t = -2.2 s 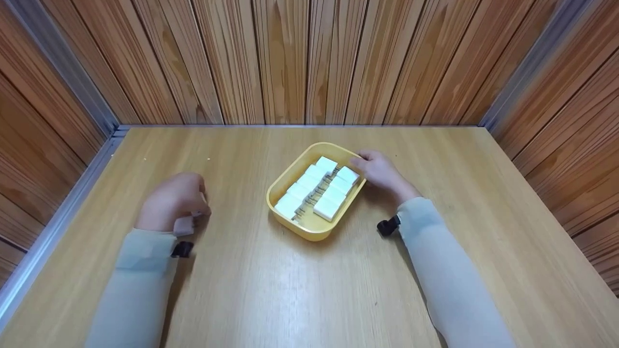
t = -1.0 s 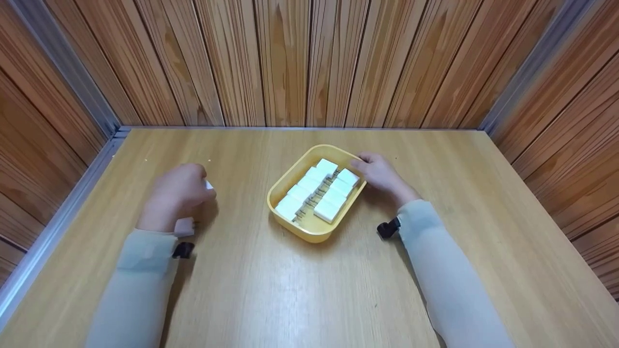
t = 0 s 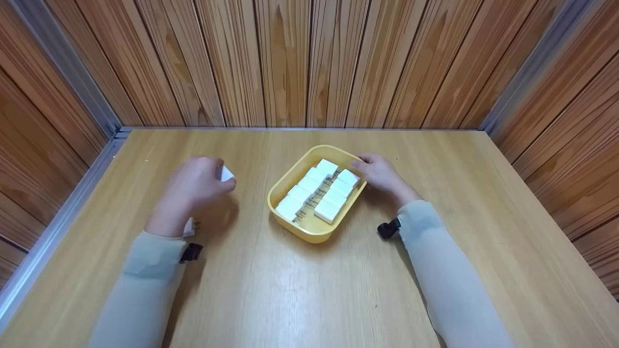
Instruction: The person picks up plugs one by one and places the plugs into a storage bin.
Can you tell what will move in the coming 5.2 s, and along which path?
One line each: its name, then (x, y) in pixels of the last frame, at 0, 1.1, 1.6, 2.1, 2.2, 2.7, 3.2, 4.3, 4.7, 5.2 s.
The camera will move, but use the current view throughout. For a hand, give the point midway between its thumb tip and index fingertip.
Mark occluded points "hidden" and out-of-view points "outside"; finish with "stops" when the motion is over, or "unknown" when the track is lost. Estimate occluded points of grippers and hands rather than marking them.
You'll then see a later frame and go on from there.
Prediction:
white plug adapter: (226, 174) (279, 182) (311, 196) hidden hidden hidden hidden hidden hidden (313, 221)
left hand: (232, 180) (291, 186) (314, 204) (325, 217) (326, 218) (326, 219) (326, 219) (326, 219) (325, 219) (314, 190)

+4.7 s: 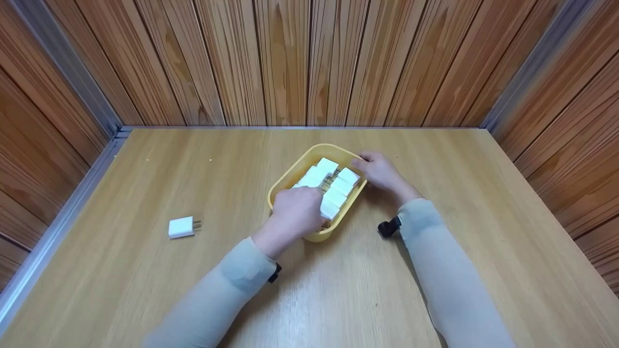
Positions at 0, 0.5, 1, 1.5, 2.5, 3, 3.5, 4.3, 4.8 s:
white plug adapter: (181, 227) (181, 227) (181, 227) (181, 227) (181, 227) (181, 227) (184, 228) (185, 228) (194, 218)
left hand: (326, 217) (314, 189) (285, 181) (250, 186) (212, 199) (201, 216) (200, 227) (196, 229) (204, 220)

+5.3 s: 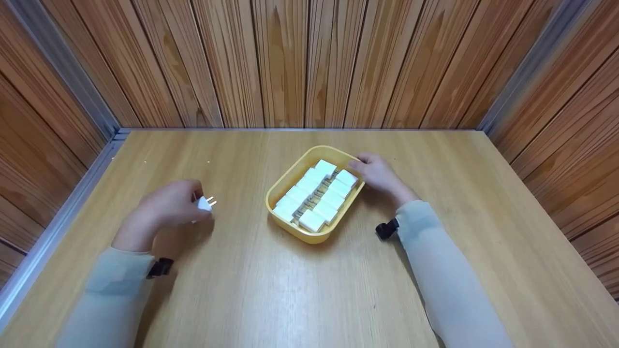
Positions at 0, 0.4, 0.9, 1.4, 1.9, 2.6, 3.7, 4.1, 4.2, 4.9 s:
white plug adapter: (203, 205) (207, 196) (210, 188) (212, 183) (217, 178) (229, 182) (265, 193) (280, 197) (283, 198) (297, 206)
left hand: (213, 209) (215, 201) (221, 191) (224, 185) (229, 177) (240, 183) (277, 191) (288, 200) (292, 201) (307, 206)

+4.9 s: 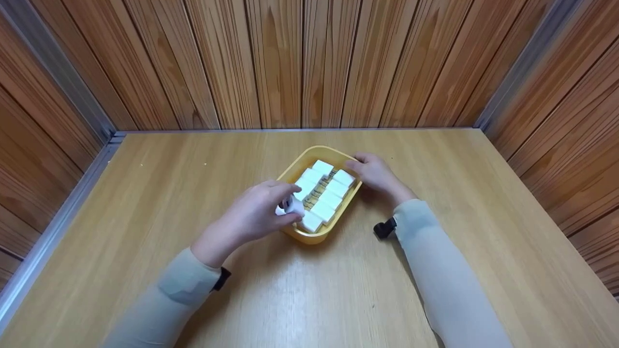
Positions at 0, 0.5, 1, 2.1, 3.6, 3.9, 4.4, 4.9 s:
white plug adapter: (294, 207) (297, 209) (299, 212) (302, 218) (310, 220) stops
left hand: (304, 206) (304, 212) (310, 217) (316, 226) (318, 223) (320, 223) (322, 226) (322, 228)

